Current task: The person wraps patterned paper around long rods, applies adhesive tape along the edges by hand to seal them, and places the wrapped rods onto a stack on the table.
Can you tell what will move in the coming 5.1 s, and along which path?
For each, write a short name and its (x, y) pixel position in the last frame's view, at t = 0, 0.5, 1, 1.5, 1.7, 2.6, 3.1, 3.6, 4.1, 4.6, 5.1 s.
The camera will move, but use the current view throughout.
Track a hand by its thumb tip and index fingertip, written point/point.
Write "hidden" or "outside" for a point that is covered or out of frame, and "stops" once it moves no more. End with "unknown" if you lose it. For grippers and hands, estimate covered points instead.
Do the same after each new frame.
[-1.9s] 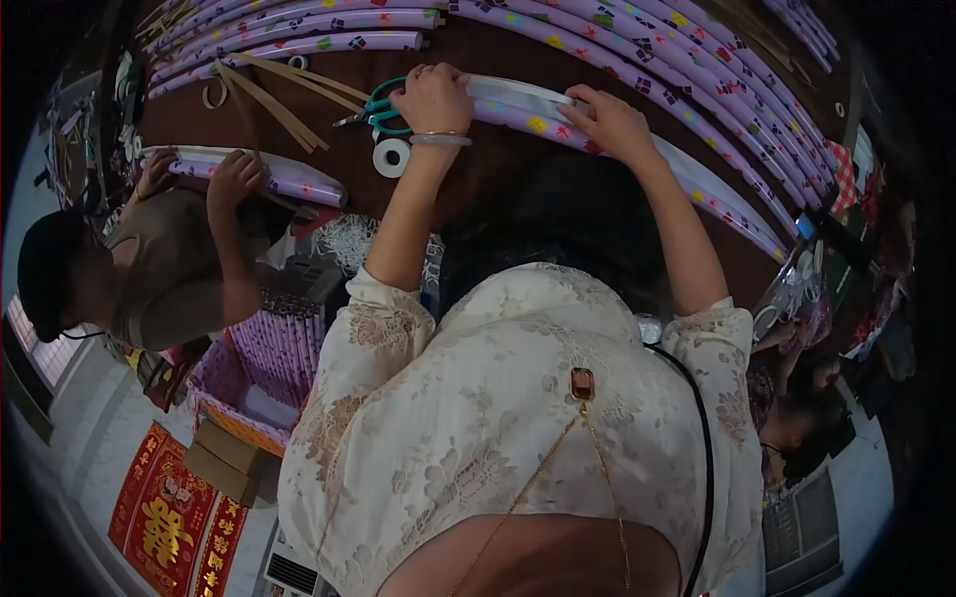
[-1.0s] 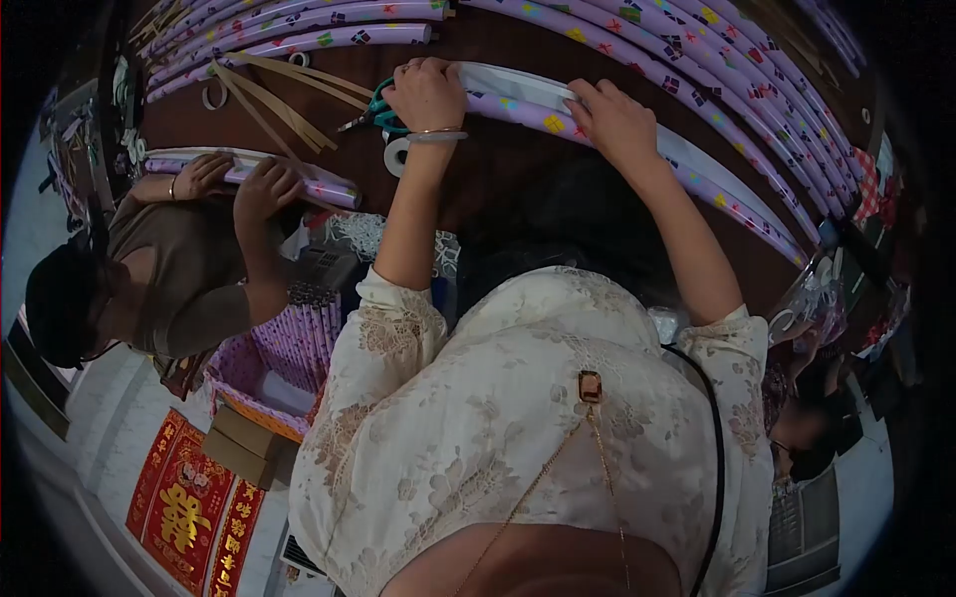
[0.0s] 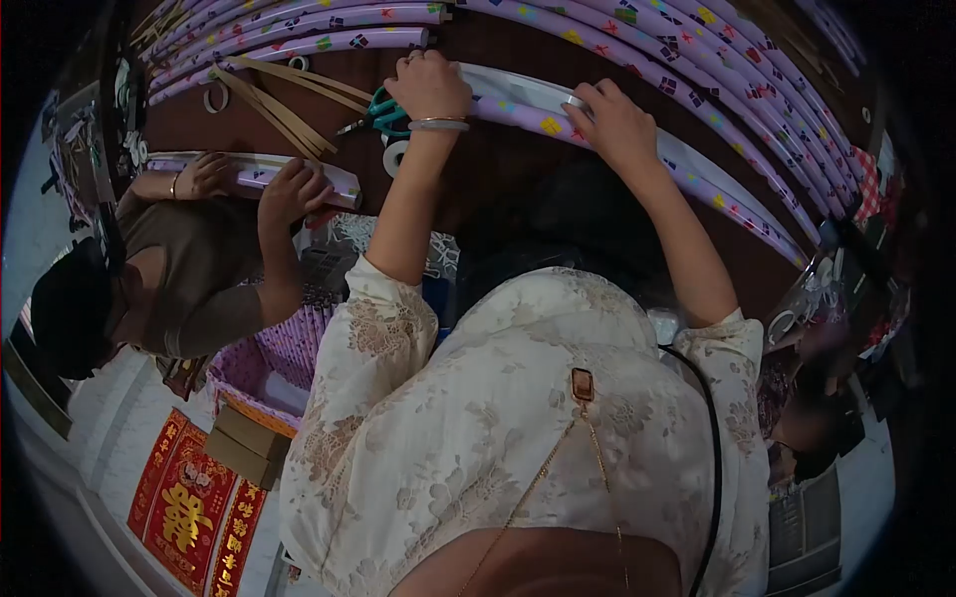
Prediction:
purple patterned wrapping paper roll: (636, 149) (660, 161) (666, 163) (667, 164) (667, 164) (658, 152) stops
small white tape roll: (577, 101) (701, 169) (701, 157) (694, 153) (691, 151) (682, 141) stops
left hand: (450, 65)/(433, 64) (450, 66)/(432, 63) (450, 65)/(431, 65) (451, 64)/(433, 65) (451, 64)/(434, 64) (445, 63)/(423, 59) (623, 102)/(616, 96) (500, 68)/(487, 60) (532, 77)/(534, 65) (585, 106)/(585, 93) (585, 105)/(583, 97)
right hand: (573, 107)/(583, 101) (679, 156)/(689, 161) (687, 147)/(697, 155) (685, 145)/(694, 151) (681, 144)/(692, 149) (674, 137)/(686, 139) stops

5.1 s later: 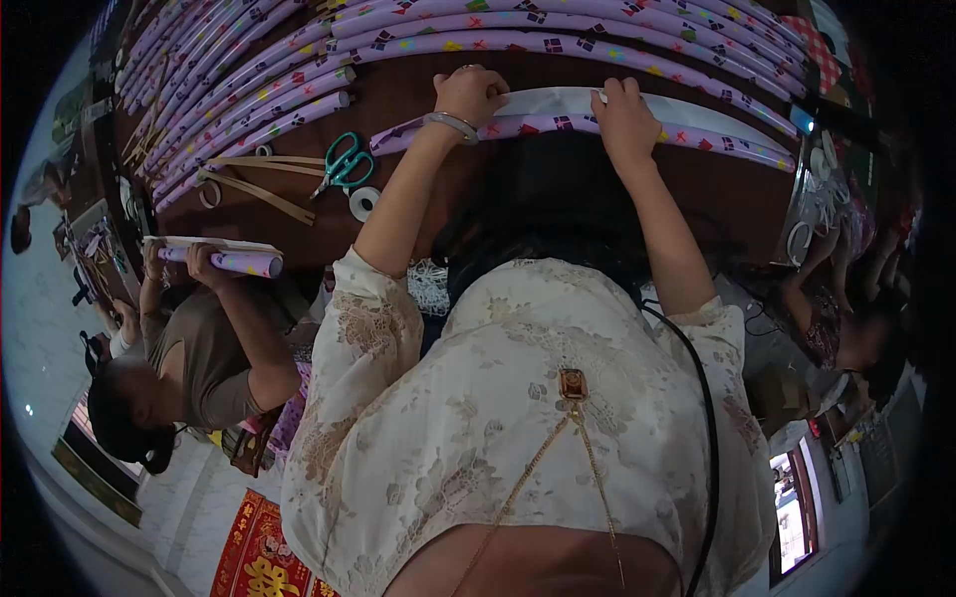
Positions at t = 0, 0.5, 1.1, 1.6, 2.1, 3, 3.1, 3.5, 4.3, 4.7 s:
small white tape roll: (603, 97) (604, 97) (604, 98) (605, 94) (600, 92) (732, 128) (749, 132) (752, 136) (744, 131) (744, 127)
left hand: (503, 101)/(500, 95) (504, 105)/(503, 100) (505, 103)/(504, 98) (500, 97)/(479, 78) (539, 90)/(538, 85) (545, 101)/(531, 95) (542, 102)/(527, 96) (538, 104)/(523, 98) (538, 104)/(523, 98) (535, 92)/(534, 86)
right hand: (595, 96)/(609, 92) (594, 96)/(610, 91) (597, 96)/(610, 92) (596, 94)/(610, 89) (592, 92)/(607, 87) (718, 124)/(730, 130) (733, 129)/(741, 133) (743, 130)/(753, 136) (738, 125)/(747, 131) (736, 128)/(746, 127)

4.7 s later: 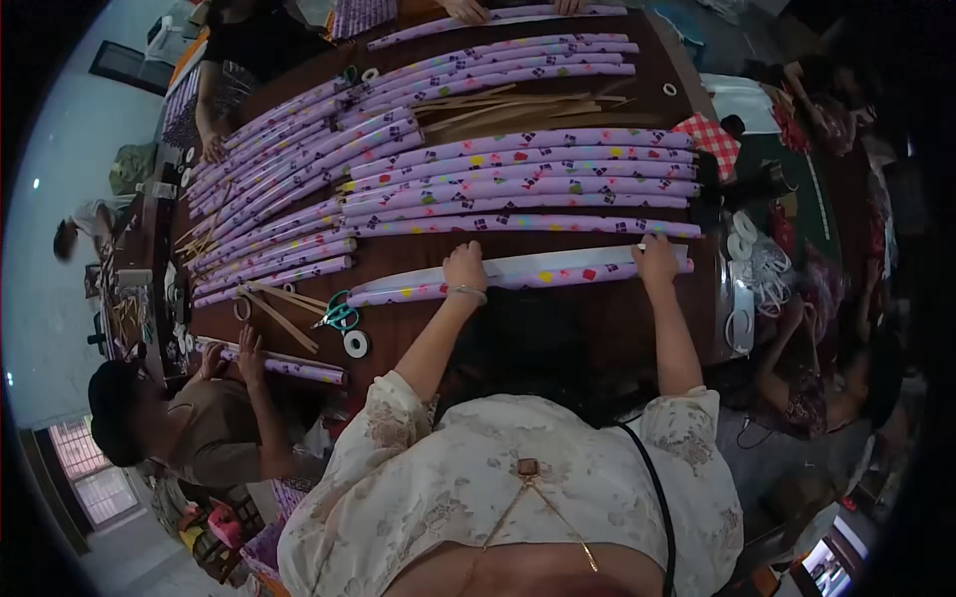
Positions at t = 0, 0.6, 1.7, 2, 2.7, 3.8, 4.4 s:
purple patterned wrapping paper roll: (511, 273) (523, 271) (532, 272) (534, 271) (538, 272) (569, 272) (566, 271)
small white tape roll: (642, 246) (637, 248) (693, 260) stops
left hand: (475, 260)/(474, 255) (607, 248)/(596, 247) (598, 263)/(587, 260) (598, 263)/(587, 260) (600, 259)/(600, 250) (630, 262)/(652, 261) (626, 261)/(654, 264)
right hand: (635, 249)/(645, 245) (632, 250)/(642, 247) (685, 261)/(693, 258) (683, 261)/(692, 257) (683, 264)/(693, 263) (683, 271)/(694, 271) (681, 263)/(692, 261)

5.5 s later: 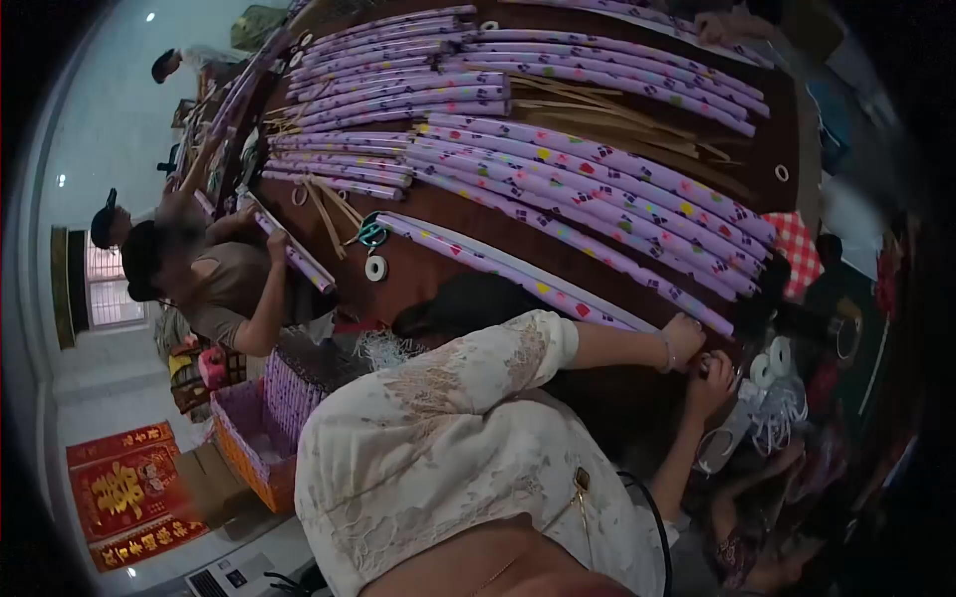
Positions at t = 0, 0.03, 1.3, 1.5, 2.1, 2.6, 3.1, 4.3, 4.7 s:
purple patterned wrapping paper roll: (530, 279) (531, 280) (539, 283) (543, 283) (552, 283) (552, 287) (545, 285) (516, 279) (498, 261)
left hand: (682, 369)/(689, 342) (682, 369)/(689, 342) (690, 354)/(686, 340) (692, 356)/(685, 342) (690, 349)/(689, 347) (690, 349)/(691, 346) (688, 347)/(690, 344) (436, 286)/(439, 276) (432, 241)/(436, 224)
right hand: (698, 357)/(706, 359) (697, 357)/(705, 359) (699, 361)/(707, 351) (698, 360)/(705, 353) (697, 360)/(703, 356) (698, 358)/(703, 357) (710, 370)/(721, 358) (680, 358)/(691, 349) (606, 328)/(615, 307)

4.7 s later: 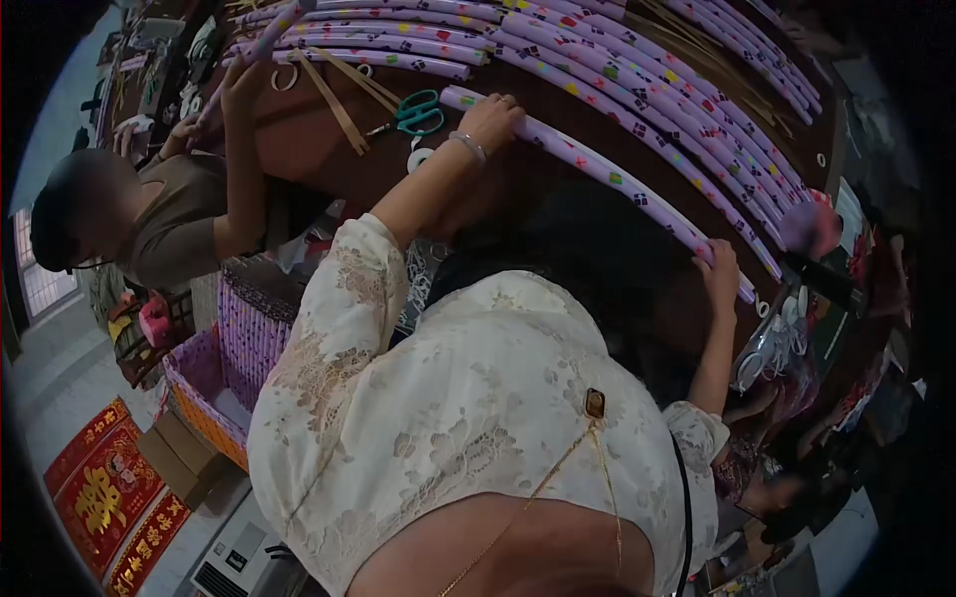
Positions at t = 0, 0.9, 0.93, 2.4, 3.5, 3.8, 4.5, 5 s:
purple patterned wrapping paper roll: (609, 175) (635, 189) (638, 189) (630, 181) (617, 162) (613, 163) (587, 158) (576, 149)
left hand: (511, 137)/(520, 117) (522, 150)/(527, 133) (521, 150)/(527, 132) (529, 139)/(533, 119) (471, 95)/(469, 87) (473, 99)/(471, 96) (469, 102)/(462, 91) (467, 103)/(461, 94)
right hand: (699, 260)/(713, 242) (719, 273)/(734, 260) (725, 276)/(739, 264) (711, 255)/(724, 240) (548, 123)/(541, 119) (545, 131)/(542, 127) (474, 100)/(479, 96) (473, 101)/(482, 98)

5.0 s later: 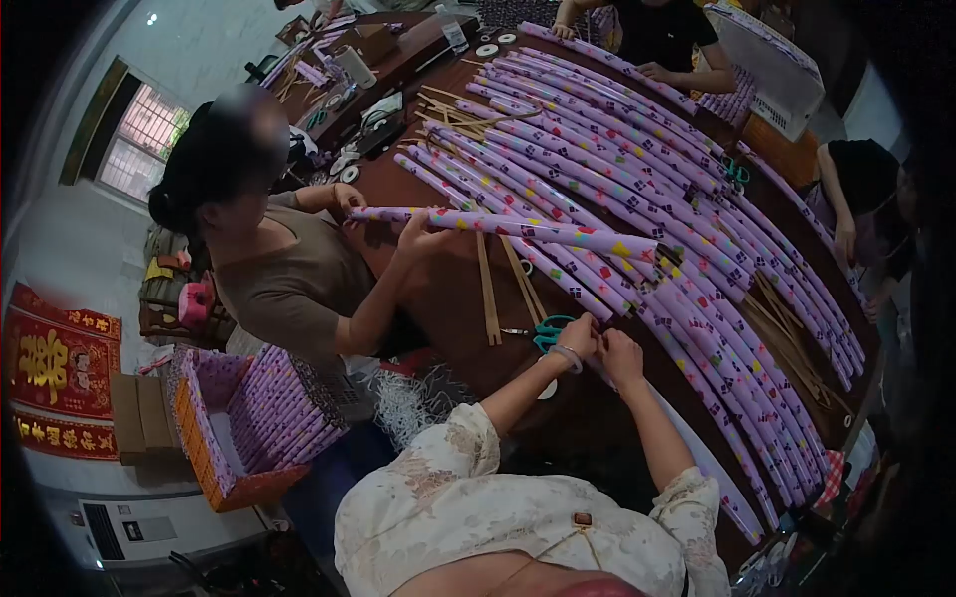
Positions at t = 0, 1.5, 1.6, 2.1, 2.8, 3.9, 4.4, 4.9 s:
purple patterned wrapping paper roll: (660, 410) (682, 441) (682, 438) (687, 443) (665, 435) (660, 425) (662, 425) (705, 465)
white tape backing strip: (600, 337) (744, 581) (745, 581) (750, 554) (755, 577) hidden hidden hidden
brown cardboard strip: hidden hidden hidden hidden hidden (764, 310) (753, 302) (821, 318)
left hand: (594, 339)/(592, 327) (591, 327)/(586, 315) (591, 328)/(586, 314) (590, 325)/(581, 311) (578, 318)/(571, 303) (584, 322)/(581, 313) (581, 320)/(574, 313) (649, 320)/(653, 311)

